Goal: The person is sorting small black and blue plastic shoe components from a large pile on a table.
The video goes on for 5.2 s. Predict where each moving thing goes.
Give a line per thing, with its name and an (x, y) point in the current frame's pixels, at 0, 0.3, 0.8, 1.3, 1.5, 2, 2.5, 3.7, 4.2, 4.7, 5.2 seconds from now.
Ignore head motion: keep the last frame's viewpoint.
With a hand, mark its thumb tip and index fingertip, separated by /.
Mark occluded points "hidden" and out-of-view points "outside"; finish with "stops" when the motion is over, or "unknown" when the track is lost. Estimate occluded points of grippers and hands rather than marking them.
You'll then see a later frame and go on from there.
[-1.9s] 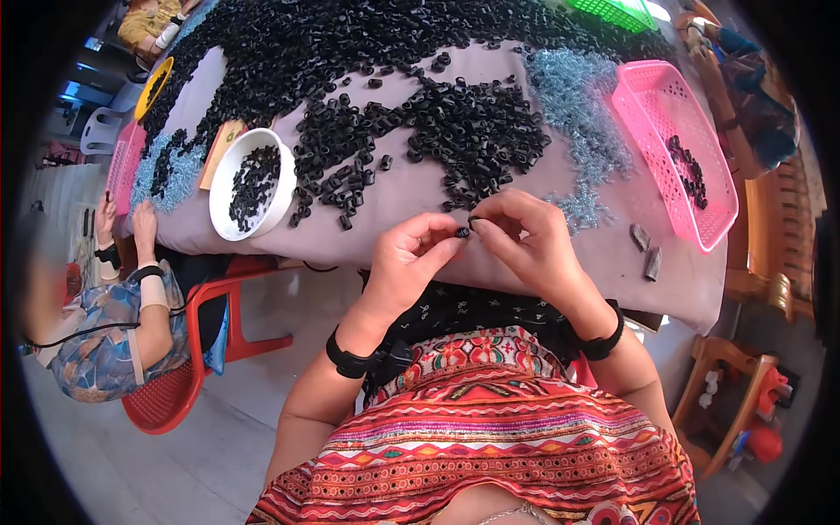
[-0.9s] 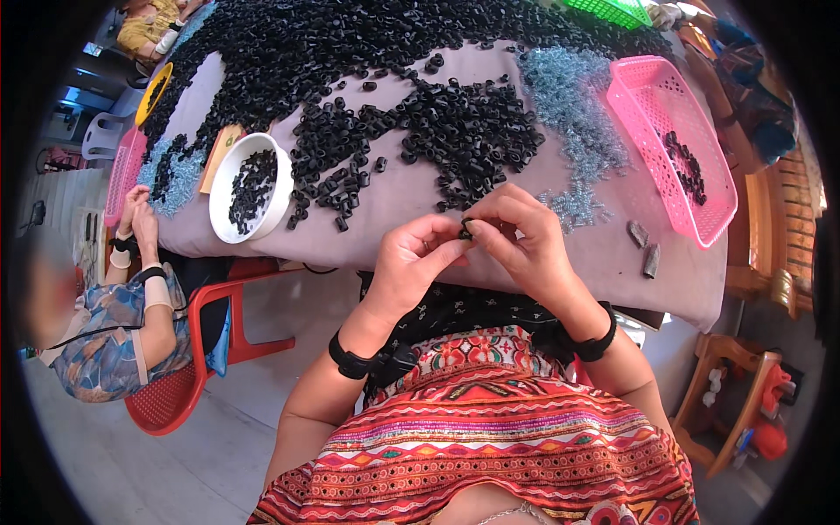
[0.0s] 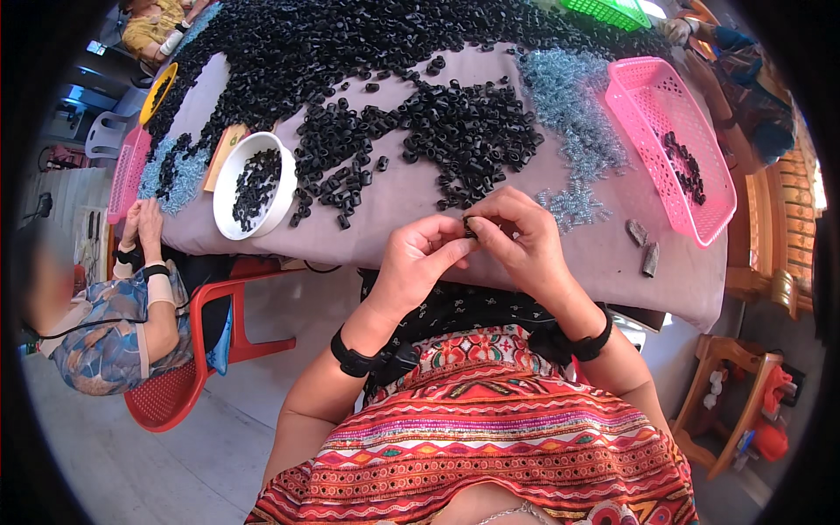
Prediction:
small black plastic shell: (469, 234) (469, 234) (472, 234) (473, 228) (474, 229) (489, 240) hidden hidden hidden hidden hidden
left hand: (468, 242)/(473, 230) (465, 243)/(471, 231) (467, 238)/(471, 236) (471, 228)/(487, 232) (470, 227)/(485, 233) (482, 235)/(495, 254) (447, 216)/(442, 202) (477, 213)/(477, 203) (417, 152)/(411, 132) (448, 192)/(445, 170) (434, 125)/(403, 94)
right hand: (476, 223)/(473, 217) (479, 228)/(477, 221) (472, 254)/(485, 233) (465, 252)/(484, 231) (466, 248)/(479, 223) (476, 260)/(501, 240) (672, 146)/(686, 132) (533, 219)/(530, 213) (523, 223)/(522, 218) (514, 225)/(514, 219) (513, 227)/(515, 223)

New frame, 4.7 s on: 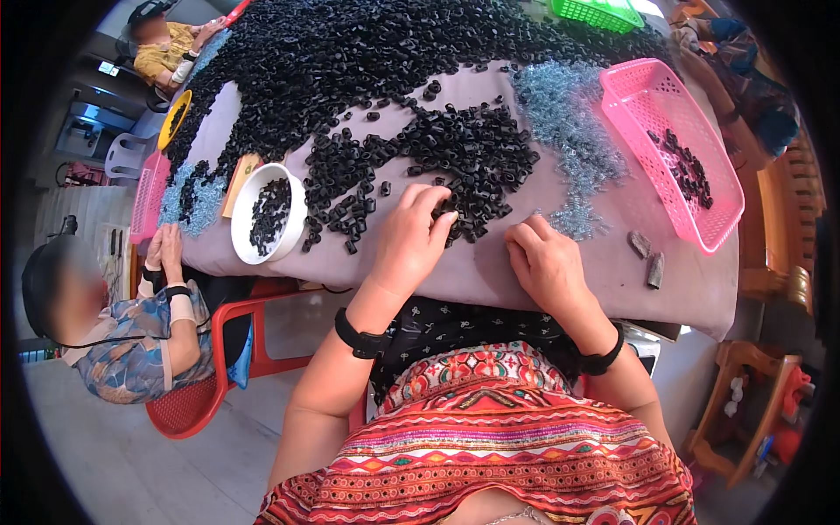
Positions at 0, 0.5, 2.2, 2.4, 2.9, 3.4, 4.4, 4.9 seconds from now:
left hand: (449, 215)/(445, 194) (434, 149)/(403, 121) (459, 176)/(421, 147) (452, 172)/(416, 146) (449, 178)/(428, 159) (433, 187)/(406, 162) (450, 254)/(459, 245) (457, 262)/(468, 245)
right hand: (514, 243)/(513, 238) (513, 246)/(514, 241) (517, 228)/(516, 223) (517, 230)/(516, 225) (516, 229)/(516, 223) (518, 232)/(517, 227) (476, 258)/(476, 251) (482, 271)/(481, 263)

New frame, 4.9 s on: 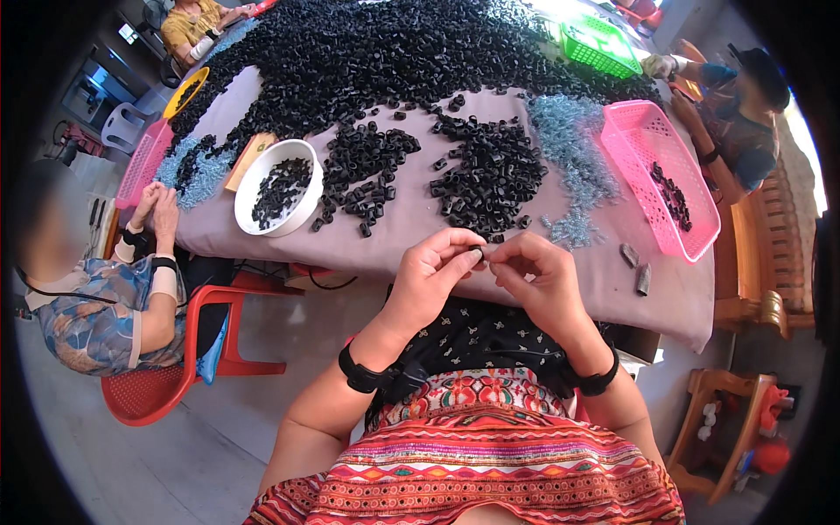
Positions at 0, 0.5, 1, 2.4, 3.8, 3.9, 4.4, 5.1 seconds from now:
small black plastic shell: (476, 252) (481, 262) (482, 269) (437, 239) (479, 247) (481, 245) (490, 254) (655, 165)
left hand: (474, 255)/(484, 241) (474, 260)/(484, 248) (476, 270)/(484, 261) (435, 244)/(438, 239) (472, 250)/(484, 250) (472, 249)/(485, 248) (488, 258)/(499, 270) (455, 244)/(455, 225)
right hand: (497, 266)/(496, 258) (494, 262)/(495, 255) (496, 273)/(497, 266) (470, 261)/(470, 249) (490, 257)/(483, 233) (483, 269)/(481, 231) (483, 277)/(489, 238) (637, 194)/(649, 165)

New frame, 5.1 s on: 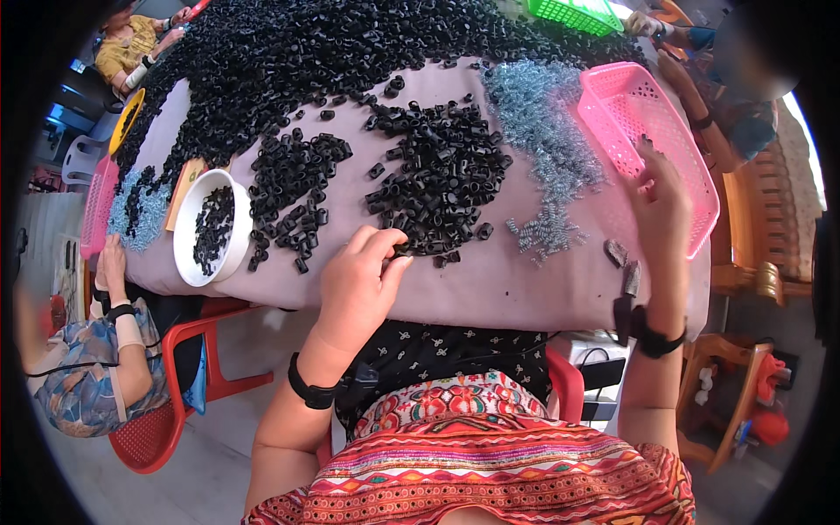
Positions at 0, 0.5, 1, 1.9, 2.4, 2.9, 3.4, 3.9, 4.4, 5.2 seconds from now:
small black plastic shell: (400, 248) (394, 247) (394, 249) (398, 248) (404, 251) (403, 258) (427, 295) (382, 273) (368, 270) (426, 282)
small black plastic insert: hidden hidden hidden hidden (407, 278) (407, 278) (407, 278) (407, 278) (415, 277) (429, 276)
tiny pale blue spring: hidden hidden hidden hidden (484, 272) (457, 279) (429, 296) hidden hidden hidden
left hand: (404, 260)/(401, 238) (391, 258)/(394, 237) (395, 261)/(390, 244) (387, 261)/(391, 238) (402, 266)/(405, 251) (396, 264)/(395, 251) (423, 303)/(428, 288) (382, 282)/(384, 271) (367, 278)/(368, 265) (422, 291)/(425, 277)
right hand: (622, 178)/(637, 143) (523, 220)/(519, 208) (543, 215)/(546, 204) (529, 222)/(531, 214) (494, 277)/(493, 269) (469, 284)/(467, 274) (445, 298)/(437, 288) (425, 271)/(413, 247) (404, 293)/(403, 282) (429, 282)/(438, 272)

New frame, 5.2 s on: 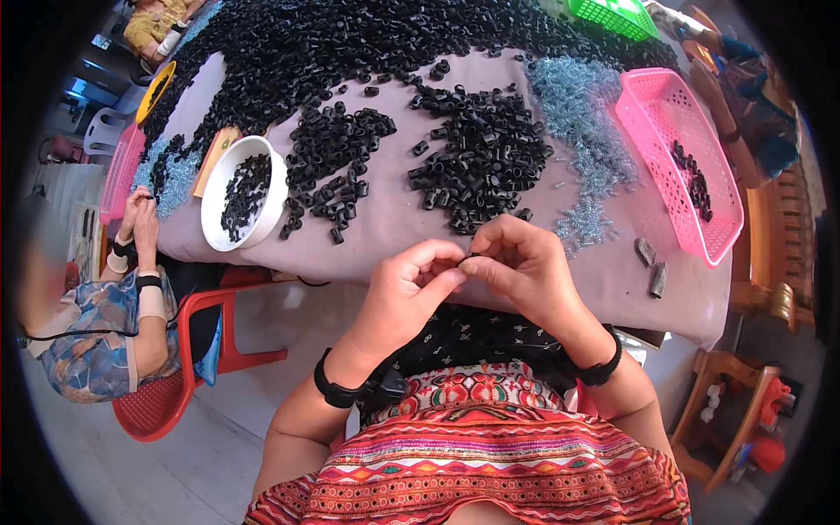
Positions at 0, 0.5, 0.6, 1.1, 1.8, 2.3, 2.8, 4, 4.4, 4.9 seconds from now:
small black plastic shell: (465, 262) (469, 265) (468, 262) (468, 245) (484, 264) (681, 169) hidden hidden hidden hidden
small black plastic shell: hidden hidden hidden hidden hidden (429, 202) (424, 216) (472, 262) (474, 270) (474, 271)
left hand: (459, 272)/(463, 258) (464, 275)/(467, 263) (466, 273)/(469, 261) (461, 251)/(470, 245) (476, 265)/(490, 280) (430, 212)/(426, 198) (424, 225)/(429, 204) (471, 269)/(479, 248) (468, 272)/(475, 258) (472, 278)/(479, 274)
right hand: (468, 262)/(478, 253) (482, 266)/(477, 255) (480, 265)/(476, 256) (474, 271)/(469, 238) (468, 287)/(484, 255) (665, 175)/(676, 155) (577, 197)/(580, 190) (487, 275)/(496, 264) (490, 276)/(489, 263) (500, 278)/(487, 260)

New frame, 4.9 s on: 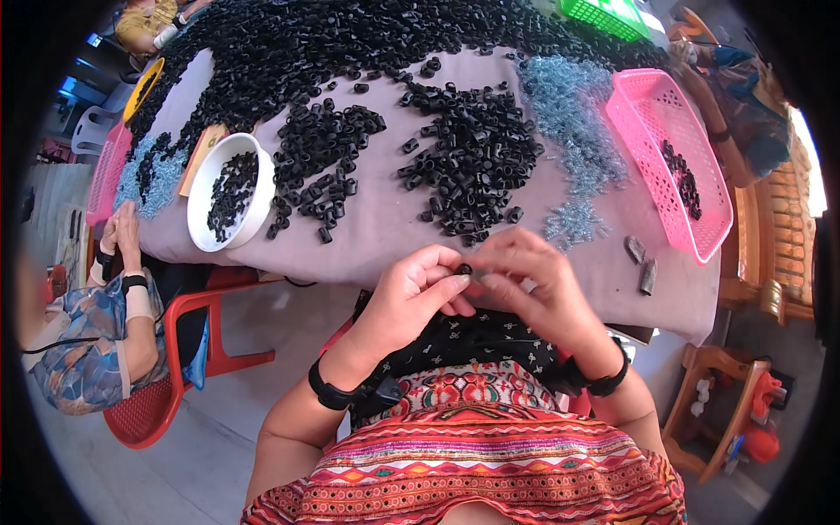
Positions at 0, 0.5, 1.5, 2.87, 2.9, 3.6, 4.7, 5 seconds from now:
small black plastic shell: (463, 270) (454, 266) (470, 274) (483, 263) (483, 263) (485, 271) hidden hidden
left hand: (462, 277)/(469, 273) (452, 275)/(458, 266) (466, 284)/(472, 269) (472, 266)/(485, 277) (473, 267)/(485, 279) (476, 273)/(488, 290) (515, 218)/(514, 202) (507, 224)/(511, 214)
right hand: (490, 277)/(477, 259) (493, 248)/(491, 235) (486, 270)/(477, 258) (461, 291)/(491, 260) (463, 293)/(492, 262) (466, 300)/(495, 275) (678, 179)/(694, 148) (563, 257)/(570, 249)

